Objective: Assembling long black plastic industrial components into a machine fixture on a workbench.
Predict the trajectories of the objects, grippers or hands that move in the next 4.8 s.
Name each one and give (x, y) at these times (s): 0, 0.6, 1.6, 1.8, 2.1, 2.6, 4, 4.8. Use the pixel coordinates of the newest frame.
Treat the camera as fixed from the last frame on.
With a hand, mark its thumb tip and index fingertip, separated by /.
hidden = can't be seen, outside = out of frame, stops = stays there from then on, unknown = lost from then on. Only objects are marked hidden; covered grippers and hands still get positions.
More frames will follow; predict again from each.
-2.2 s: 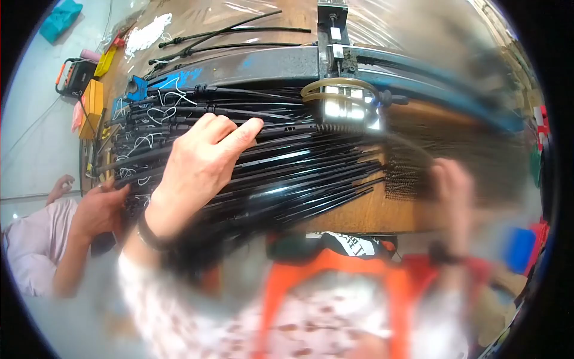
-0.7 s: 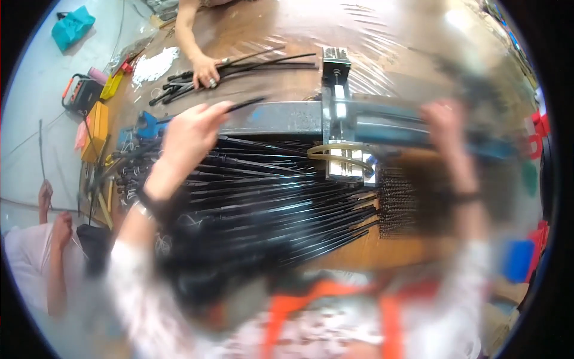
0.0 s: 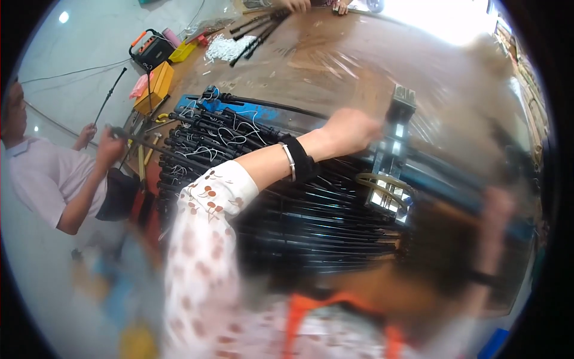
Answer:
black umbrella shaft tube: (291, 109) (309, 114) (297, 90) (310, 103) stops
black umbrella shaft tube: hidden hidden hidden hidden hidden (340, 216) (424, 157) (388, 168)
left hand: (379, 138)/(372, 135) (375, 135)/(366, 132) (332, 101)/(333, 99) (327, 157)/(327, 155) (335, 201)/(335, 190) (370, 236)/(381, 227) (436, 175)/(451, 174) (398, 190)/(409, 193)
right hand: (492, 194)/(492, 191) (443, 221)/(448, 211) (409, 238)/(416, 231) (416, 233)/(421, 231) (420, 226)/(424, 222) (401, 252)/(404, 237) (401, 261)/(405, 251) (430, 232)/(446, 198)

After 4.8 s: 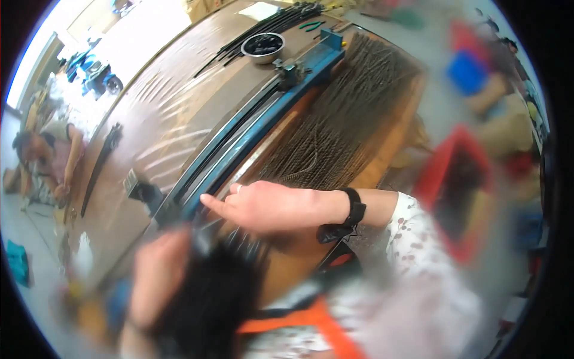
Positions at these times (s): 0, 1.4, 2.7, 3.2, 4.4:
black umbrella shaft tube: (152, 254) (157, 195) (94, 295) (104, 296) (128, 266)
long coil spring: hidden (263, 131) (95, 172) (183, 172) (195, 164)
left hand: (178, 246)/(187, 233) (183, 185)/(197, 165) (94, 289)/(90, 284) (112, 280)/(107, 272) (158, 221)/(157, 225)
right hand: (243, 212)/(209, 191) (271, 136)/(263, 106) (144, 218)/(142, 213) (213, 141)/(209, 146) (251, 174)/(240, 170)

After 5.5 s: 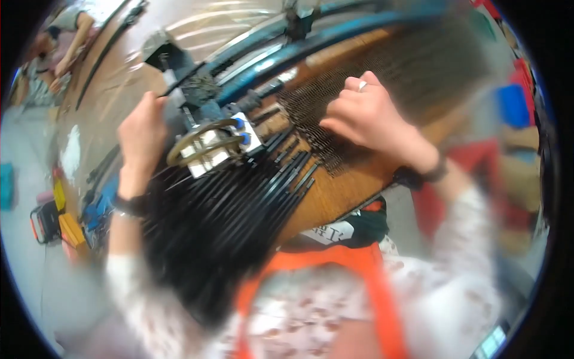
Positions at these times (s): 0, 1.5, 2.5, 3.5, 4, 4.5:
black umbrella shaft tube: hidden (244, 195) (271, 68) (175, 96) (46, 199) (77, 223)
long coil spring: hidden (396, 118) (382, 61) (322, 40) outside (112, 63)
left hand: (162, 99)/(156, 106) (264, 187)/(275, 160) (282, 79)/(297, 56) (184, 103)/(204, 74) (61, 178)/(52, 167) (88, 200)/(81, 193)
right hand: (332, 128)/(341, 117) (330, 150)/(315, 137) (367, 65)/(370, 22) (297, 71)/(294, 25) (182, 67)/(178, 66) (177, 82)/(176, 82)

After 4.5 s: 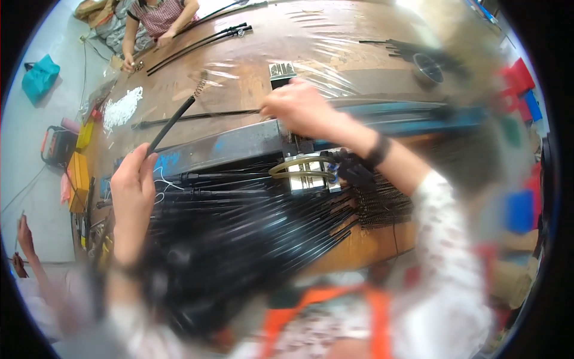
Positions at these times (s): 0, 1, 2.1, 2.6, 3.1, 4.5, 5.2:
black umbrella shaft tube: (136, 166) (192, 142) (215, 141) (171, 117) (191, 129) stops
black umbrella shaft tube: hidden hidden hidden hidden hidden (234, 237) (335, 116)
left hand: (151, 156)/(146, 145) (272, 124)/(265, 121) (261, 123)/(256, 124) (202, 121)/(206, 115) (280, 217)/(285, 210) (321, 217)/(322, 207) (355, 126)/(366, 116)
right hand: (276, 111)/(274, 110) (408, 103)/(409, 102) (350, 161)/(346, 151) (369, 236)/(368, 231) (362, 194)/(362, 191) (373, 193)/(360, 181) (419, 141)/(430, 121)

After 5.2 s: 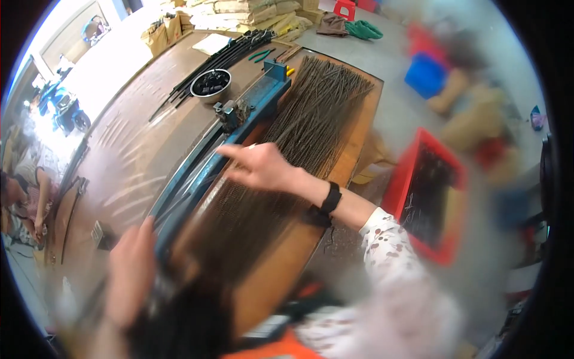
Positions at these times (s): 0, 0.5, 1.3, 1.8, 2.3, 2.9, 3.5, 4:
black umbrella shaft tube: (130, 251) (143, 235) (119, 271) (72, 300) (89, 344) (96, 337) (108, 310) (115, 302)
long coil spring: (215, 166) (221, 159) (183, 206) (113, 209) (54, 230) (140, 219) hidden hidden
left hand: (152, 239)/(154, 222) (167, 220)/(172, 197) (126, 263)/(129, 243) (74, 296)/(67, 283) (87, 339)/(79, 330) (99, 327)/(91, 318) (127, 268)/(127, 272) (134, 266)/(133, 268)
right hand: (228, 175)/(221, 149) (228, 145)/(225, 134) (185, 225)/(167, 208) (189, 197)/(181, 192) (107, 263)/(108, 261) (162, 193)/(161, 196) (202, 148)/(203, 147) (208, 154)/(198, 152)

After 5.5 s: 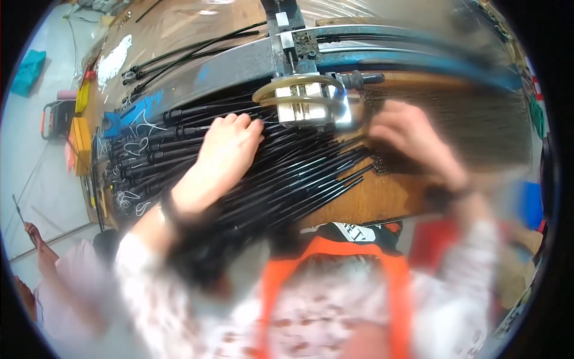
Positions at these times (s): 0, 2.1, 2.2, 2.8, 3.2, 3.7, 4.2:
black umbrella shaft tube: hidden (262, 165) (253, 167) (319, 19) (302, 21) (235, 50) (90, 60)
long coil spring: hidden (416, 137) (404, 138) (442, 67) (441, 75) (411, 47) hidden
left hand: (253, 137)/(252, 131) (304, 162)/(300, 157) (298, 163)/(297, 164) (339, 37)/(375, 23) (314, 31)/(337, 20) (244, 56)/(276, 28) (97, 61)/(93, 41)
right hand: (377, 132)/(379, 128) (355, 151)/(344, 138) (353, 161)/(341, 140) (438, 74)/(449, 46) (415, 70)/(429, 39) (368, 65)/(376, 26) (288, 20)/(281, 17)

